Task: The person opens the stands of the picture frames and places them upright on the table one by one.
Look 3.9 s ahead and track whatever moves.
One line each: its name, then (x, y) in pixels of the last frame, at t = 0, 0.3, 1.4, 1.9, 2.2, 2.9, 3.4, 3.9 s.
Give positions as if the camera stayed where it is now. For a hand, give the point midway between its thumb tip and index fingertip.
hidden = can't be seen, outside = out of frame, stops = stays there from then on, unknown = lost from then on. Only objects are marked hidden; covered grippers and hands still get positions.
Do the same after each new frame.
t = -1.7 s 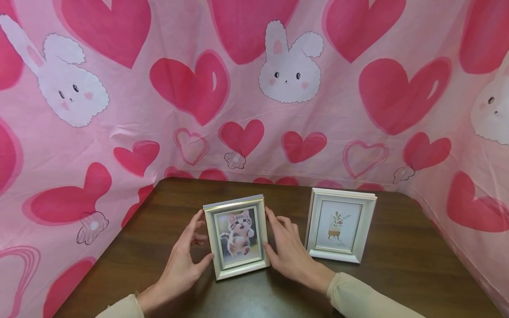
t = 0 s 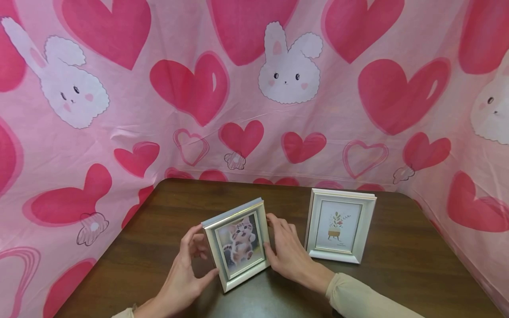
left hand: (209, 253) (210, 256) (215, 265) (208, 254) (221, 236) (239, 247) (239, 247) (240, 242)

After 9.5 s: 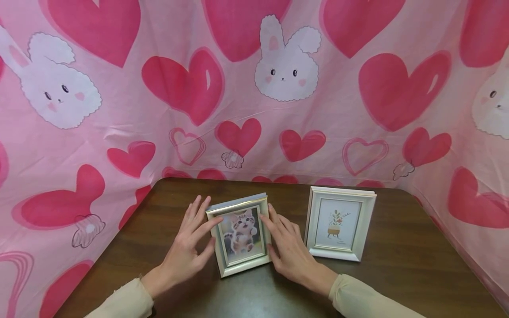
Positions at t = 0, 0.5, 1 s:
picture frame with kitten photo: (240, 235) (242, 229) (244, 225)
left hand: (217, 231) (219, 223) (223, 215)

